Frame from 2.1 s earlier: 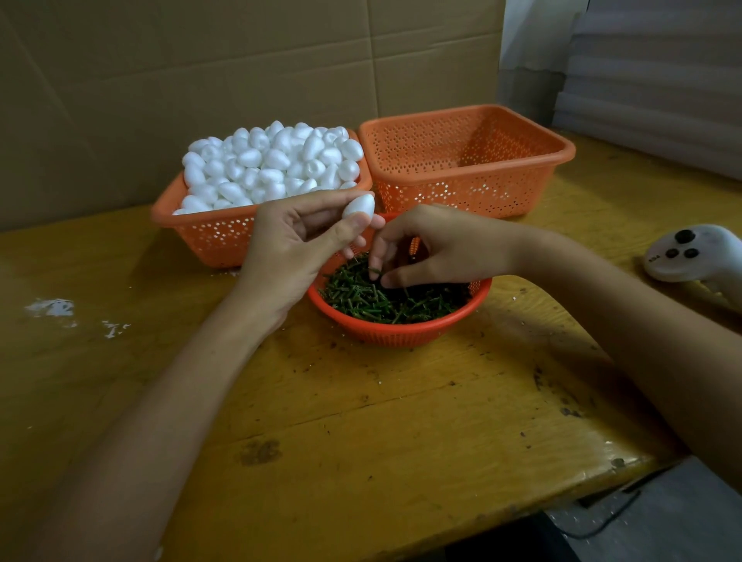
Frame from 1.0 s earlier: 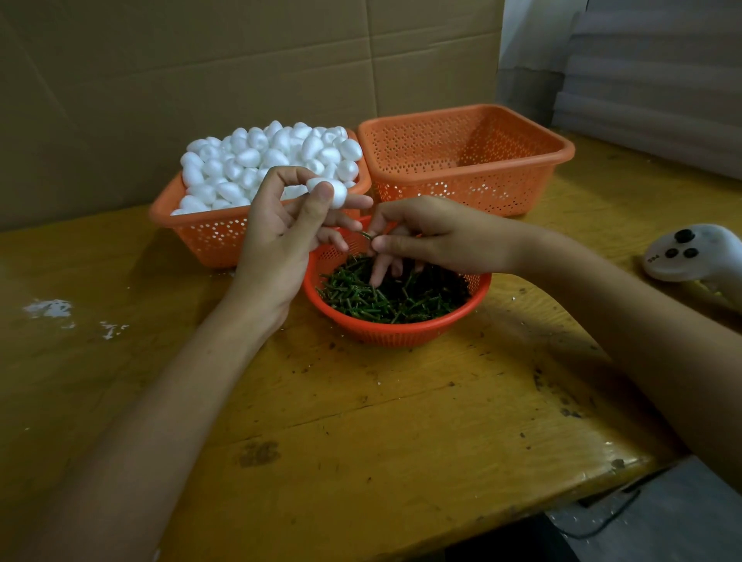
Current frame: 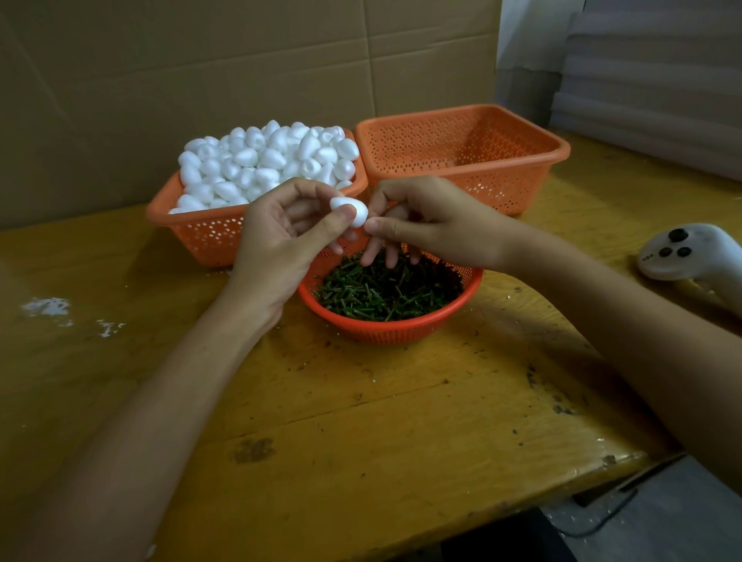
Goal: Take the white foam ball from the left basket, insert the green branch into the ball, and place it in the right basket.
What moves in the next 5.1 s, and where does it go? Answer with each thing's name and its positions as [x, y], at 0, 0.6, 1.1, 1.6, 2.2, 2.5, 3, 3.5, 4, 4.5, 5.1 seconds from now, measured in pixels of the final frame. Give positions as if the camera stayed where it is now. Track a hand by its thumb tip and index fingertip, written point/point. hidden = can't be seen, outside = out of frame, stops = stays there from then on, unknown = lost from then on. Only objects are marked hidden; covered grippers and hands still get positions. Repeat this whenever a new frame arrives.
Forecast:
white foam ball: [350, 211] [351, 214] [351, 213] [350, 214] [353, 216] [361, 221] [360, 218] [359, 217] [357, 214] [350, 211] [361, 220]
left hand: [348, 212]/[340, 200] [347, 216]/[346, 198] [349, 220]/[348, 200] [348, 217]/[346, 204] [356, 222]/[350, 195] [365, 226]/[348, 207] [366, 225]/[348, 206] [357, 220]/[346, 205] [354, 216]/[344, 200] [349, 209]/[335, 188] [364, 223]/[343, 206]
right hand: [370, 225]/[375, 232] [375, 224]/[380, 226] [375, 222]/[376, 229] [375, 226]/[386, 220] [373, 234]/[383, 232] [370, 252]/[376, 248] [370, 249]/[375, 219] [364, 245]/[373, 207] [364, 241]/[379, 204] [368, 235]/[382, 198] [369, 247]/[383, 205]

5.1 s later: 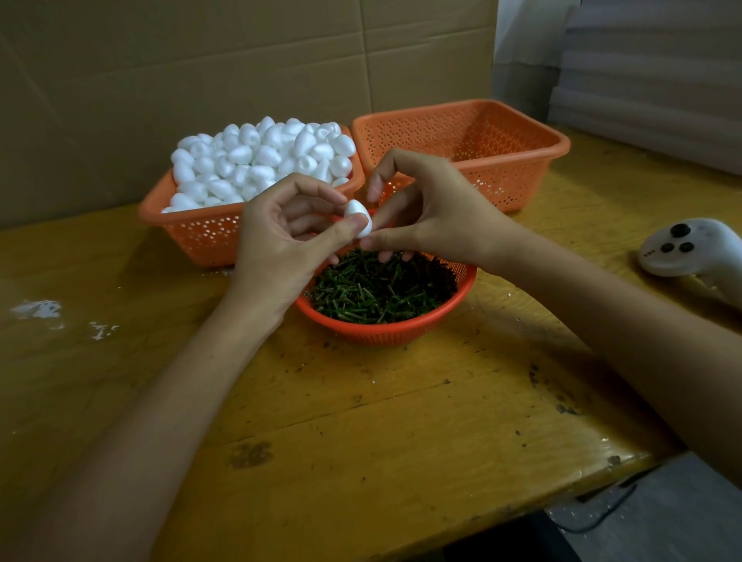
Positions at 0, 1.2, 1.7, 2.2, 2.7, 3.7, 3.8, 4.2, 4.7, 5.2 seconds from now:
white foam ball: [358, 218] [357, 212] [374, 168] [411, 129] [442, 149] hidden hidden hidden hidden hidden
small green branch: hidden hidden [380, 190] [425, 142] [452, 149] hidden hidden hidden hidden hidden
left hand: [362, 220]/[340, 204] [353, 211]/[353, 189] [312, 175]/[300, 157] [246, 186]/[233, 162] [257, 193]/[262, 202] [267, 192]/[274, 210] [270, 196]/[275, 197] [280, 209]/[292, 186] [290, 215]/[292, 201] [288, 211]/[294, 191]
right hand: [367, 245]/[382, 202] [367, 239]/[377, 192] [387, 201]/[400, 178] [428, 153]/[436, 143] [453, 140]/[457, 133] [457, 126]/[462, 115] [457, 122]/[463, 110] stops

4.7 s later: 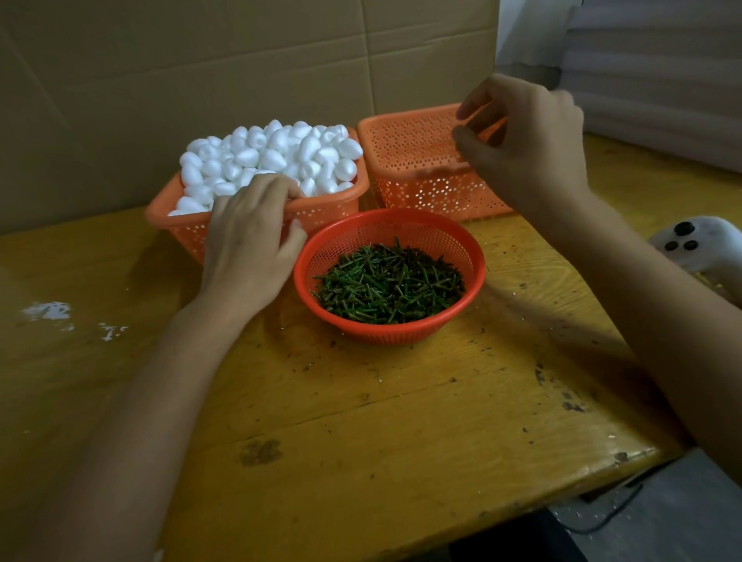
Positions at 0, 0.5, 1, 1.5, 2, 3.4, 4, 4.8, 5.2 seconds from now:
white foam ball: hidden hidden hidden [312, 196] [357, 223] [349, 231] [351, 229] [359, 228] [359, 228]
left hand: [295, 217]/[298, 202] [294, 212]/[299, 192] [279, 187]/[286, 184] [309, 201]/[311, 178] [367, 227]/[366, 203] [383, 234]/[350, 220] [375, 239]/[354, 219] [367, 239]/[367, 206] [367, 242]/[368, 210]
right hand: [460, 120]/[463, 111] [461, 117]/[466, 110] [415, 179]/[411, 174] [389, 295]/[374, 283] [384, 298]/[370, 286] [386, 297]/[380, 294] stops

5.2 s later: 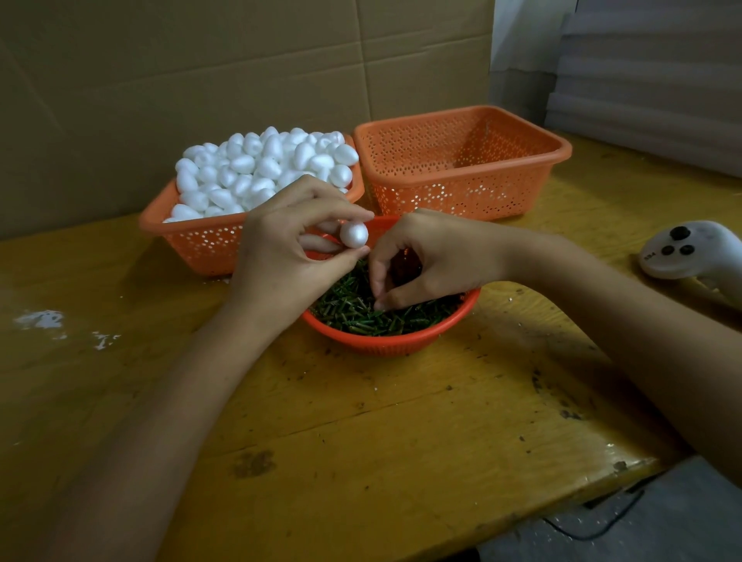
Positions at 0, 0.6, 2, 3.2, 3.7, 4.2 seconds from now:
left hand: [362, 248]/[363, 216] [355, 240]/[359, 231] [355, 247]/[370, 223] [359, 249]/[357, 225] stops

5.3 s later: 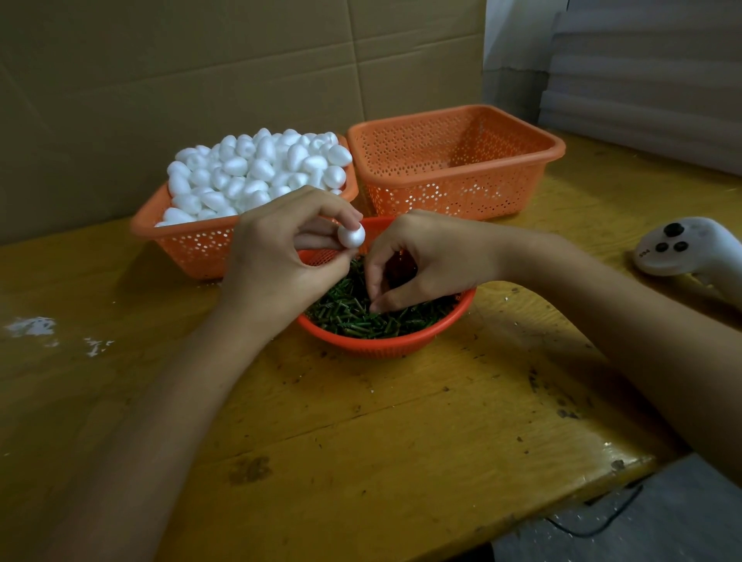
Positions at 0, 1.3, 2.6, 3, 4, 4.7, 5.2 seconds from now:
white foam ball: [351, 235] [352, 235] [354, 233] [348, 228] [346, 223] [349, 234] [337, 226]
left hand: [347, 247]/[347, 227] [344, 244]/[353, 229] [358, 241]/[356, 200] [354, 237]/[340, 186] [353, 224]/[347, 210] [332, 209]/[332, 218] [324, 203]/[326, 201]
right hand: [372, 307]/[371, 304] [372, 307]/[372, 304] [375, 308]/[370, 303] [376, 305]/[362, 299] [369, 274]/[373, 259] [361, 261]/[365, 251] [358, 250]/[361, 250]

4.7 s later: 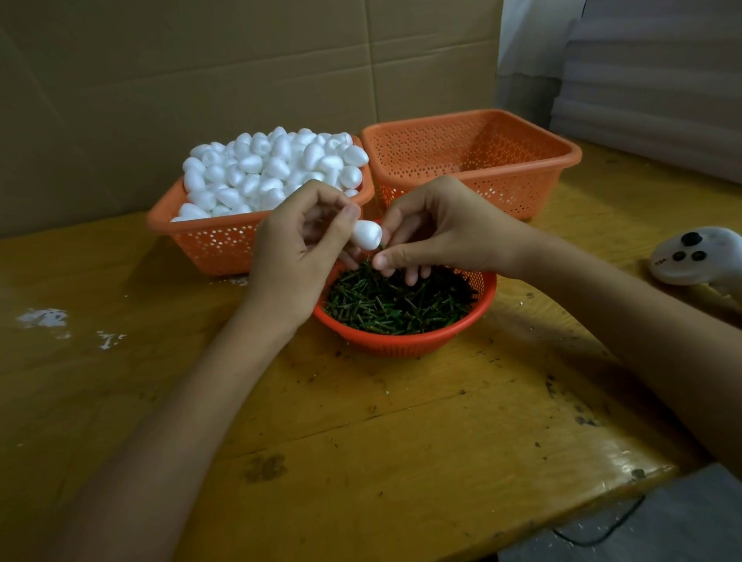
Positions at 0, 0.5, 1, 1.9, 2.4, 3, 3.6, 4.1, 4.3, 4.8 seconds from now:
white foam ball: [366, 234] [355, 226] [356, 228] [352, 224] [347, 213] [348, 217] [361, 226] [369, 225] [377, 228] [384, 236]
small green branch: hidden [375, 240] [377, 239] [369, 235] [375, 219] [372, 222] hidden hidden hidden hidden
left hand: [351, 209]/[350, 218] [343, 203]/[346, 201] [344, 205]/[341, 202] [354, 222]/[349, 213] [348, 207]/[341, 201] [357, 218]/[344, 203] [370, 233]/[359, 209] [375, 241]/[354, 182] [382, 245]/[362, 208] [386, 254]/[370, 223]
right hand: [379, 262]/[381, 252] [376, 250]/[378, 251] [378, 254]/[386, 247] [376, 240]/[379, 239] [389, 221]/[393, 215] [380, 229]/[388, 216] [380, 239]/[391, 213] [379, 247]/[387, 222] [379, 254]/[382, 229] [384, 257]/[381, 228]

